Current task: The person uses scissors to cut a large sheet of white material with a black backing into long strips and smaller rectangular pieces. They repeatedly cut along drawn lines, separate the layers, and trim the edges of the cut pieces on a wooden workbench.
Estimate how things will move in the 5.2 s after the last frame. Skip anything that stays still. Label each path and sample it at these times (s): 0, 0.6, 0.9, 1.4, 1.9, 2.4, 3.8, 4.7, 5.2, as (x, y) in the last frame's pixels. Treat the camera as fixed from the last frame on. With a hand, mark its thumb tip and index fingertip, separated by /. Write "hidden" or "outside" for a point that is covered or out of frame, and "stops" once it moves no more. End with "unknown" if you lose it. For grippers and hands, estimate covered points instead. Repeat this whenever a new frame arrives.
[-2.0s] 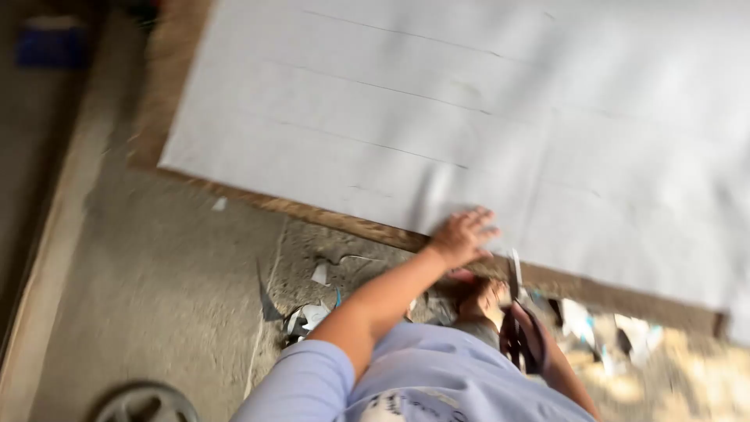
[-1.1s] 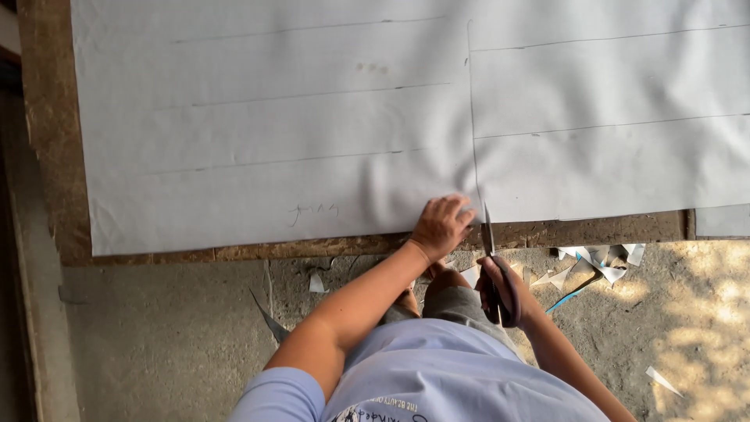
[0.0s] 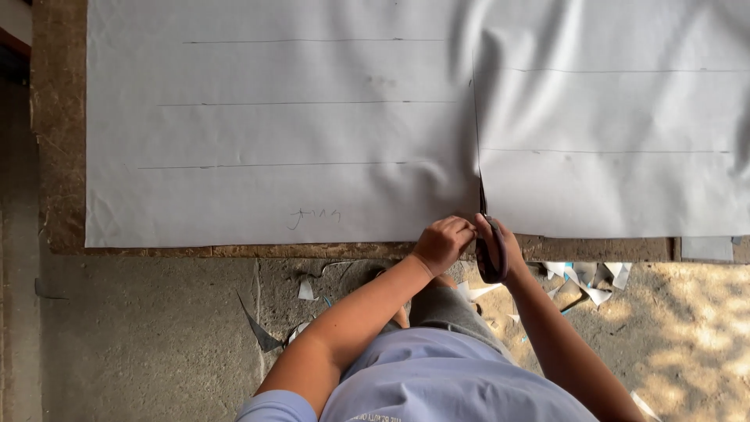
large scissors with maroon handles: (486, 230) (488, 182) (486, 163) (487, 119) (489, 70) (544, 144) (434, 170) (288, 176) (193, 176)
large white sheet with black backing: (422, 117) (405, 78) (394, 74) (387, 48) outside (462, 37) (397, 108) outside (210, 68)
long white-and-black strip with handwriting: hidden hidden hidden hidden hidden hidden (356, 226) (286, 344) (242, 407)
left hand: (474, 233)/(470, 236) (474, 241)/(469, 244) (472, 241)/(469, 244) (474, 242)/(469, 247) (473, 238)/(471, 242) (485, 188)/(480, 192) (450, 250)/(447, 252) outside unknown
right hand: (481, 215)/(478, 227) (474, 160)/(479, 176) (476, 145)/(478, 171) (477, 95)/(477, 125) (475, 47)/(476, 80) (533, 160)/(538, 165) (420, 185)/(427, 180) (276, 187)/(283, 184) (180, 190)/(195, 182)

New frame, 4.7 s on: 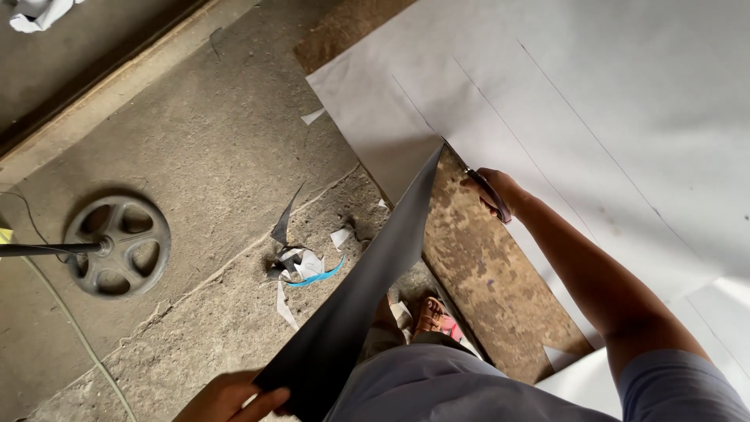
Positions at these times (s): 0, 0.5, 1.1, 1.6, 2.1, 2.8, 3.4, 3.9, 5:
large scissors with maroon handles: (483, 188) (427, 112) (466, 126) (482, 153) (482, 153) (482, 153) (482, 153) (482, 153) (481, 163)
large white sheet with black backing: (586, 129) (607, 138) (626, 146) stops
long white-and-black strip with handwriting: (363, 287) (290, 284) (207, 280) (390, 234) (432, 399) outside outside (218, 383) (427, 223)
right hand: (464, 183)/(466, 185) (406, 108)/(417, 114) (456, 135)/(474, 130) (419, 267)/(421, 255) (472, 375)/(482, 354) outside outside (230, 380)/(239, 381) (475, 183)/(467, 162)

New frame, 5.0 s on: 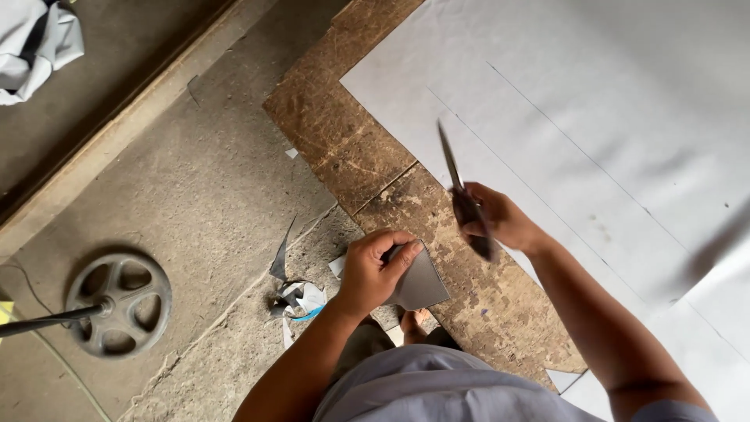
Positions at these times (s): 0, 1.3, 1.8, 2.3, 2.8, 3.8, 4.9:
large scissors with maroon handles: (464, 202) (439, 139) (526, 265) (513, 365) (548, 402) (525, 421) (521, 403)
long white-and-black strip with handwriting: (416, 279) (312, 165) (381, 102) (444, 199) (454, 213) (459, 210) (458, 207)
left hand: (417, 243)/(415, 243) (285, 153)/(298, 144) (332, 33)/(327, 27) (496, 328)/(497, 289) (500, 338)/(505, 292) (494, 362)/(510, 307) (497, 339)/(495, 297)
right hand: (461, 222)/(452, 199) (412, 180)/(426, 138) (509, 250)/(536, 230) (510, 364)/(513, 345) (534, 392)/(541, 380) (506, 406)/(514, 402) (502, 382)/(511, 389)

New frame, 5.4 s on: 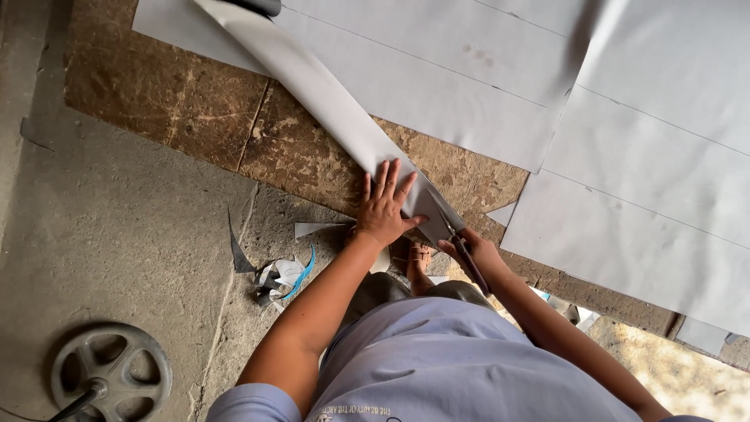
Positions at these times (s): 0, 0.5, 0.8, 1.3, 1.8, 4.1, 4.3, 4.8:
large scissors with maroon handles: (459, 246) (453, 238) (447, 230) (437, 217) (430, 212) outside (681, 164) (628, 128)
large white sheet with black backing: (562, 94) (562, 94) (562, 94) (562, 94) (562, 94) (562, 94) (562, 94) (566, 43)
long white-and-black strip with handwriting: (328, 103) (326, 99) (323, 98) (315, 91) (308, 87) outside outside outside
left hand: (426, 221)/(414, 171) (426, 224)/(410, 170) (429, 222)/(407, 168) (423, 221)/(406, 168) (418, 214)/(405, 169) (538, 166)/(550, 127) (519, 145)/(539, 124) (535, 150)/(538, 141)
right hand: (438, 241)/(454, 244) (432, 235)/(448, 233) (424, 227)/(443, 222) (418, 220)/(436, 212) (413, 211)/(424, 206) outside (675, 165)/(663, 157) (606, 140)/(601, 137)

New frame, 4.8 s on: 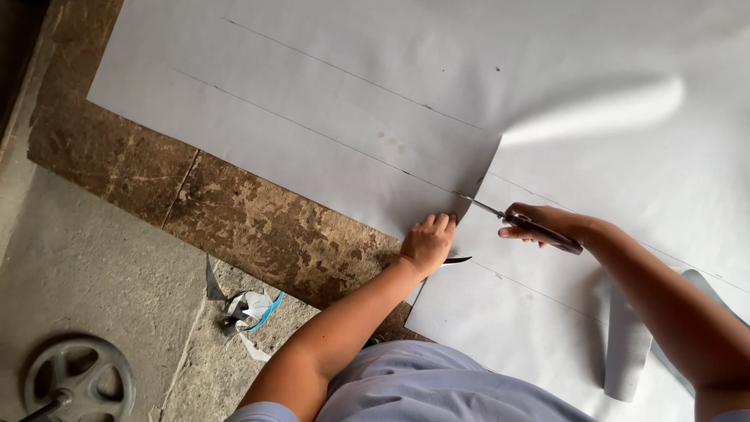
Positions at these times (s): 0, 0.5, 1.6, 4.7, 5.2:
large scissors with maroon handles: (525, 223) (512, 221) (415, 188) (234, 102) (562, 187)
large white sheet with black backing: (486, 129) (485, 126) (451, 108) (492, 72) (492, 72)
long white-and-black strip: hidden hidden (380, 215) (142, 294) (374, 215)
left hand: (448, 229)/(453, 220) (446, 235)/(451, 224) (384, 267)/(390, 267) (63, 333)/(97, 330) (475, 192)/(454, 173)
right hand: (499, 234)/(506, 226) (489, 230)/(499, 229) (396, 193)/(405, 192) (216, 111)/(231, 109) (534, 181)/(549, 204)

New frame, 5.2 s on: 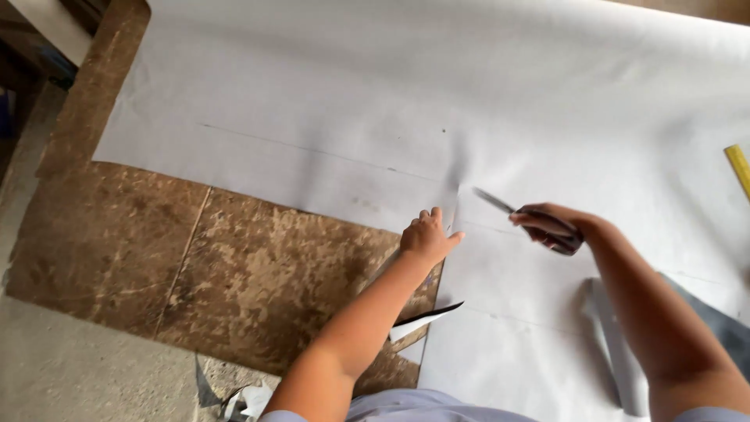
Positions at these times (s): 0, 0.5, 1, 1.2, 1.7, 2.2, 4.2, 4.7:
large scissors with maroon handles: (533, 219) (522, 183) (495, 181) (475, 183) (424, 181) (359, 176) (85, 164) (180, 233)
large white sheet with black backing: (457, 135) (452, 134) (449, 132) (451, 133) (439, 128) (406, 120) (211, 63) (211, 63)
long white-and-black strip: hidden hidden hidden hidden (364, 207) (310, 209) hidden (95, 322)
left hand: (460, 237)/(437, 224) (445, 223)/(442, 222) (440, 229)/(439, 231) (438, 230)/(436, 234) (420, 247)/(419, 249) (370, 285)/(369, 283) unknown
right hand: (509, 219)/(527, 236) (496, 202)/(500, 209) (474, 203)/(480, 199) (462, 203)/(469, 201) (418, 194)/(429, 194) (372, 184)/(376, 188) (135, 160)/(160, 154) (186, 416)/(191, 341)

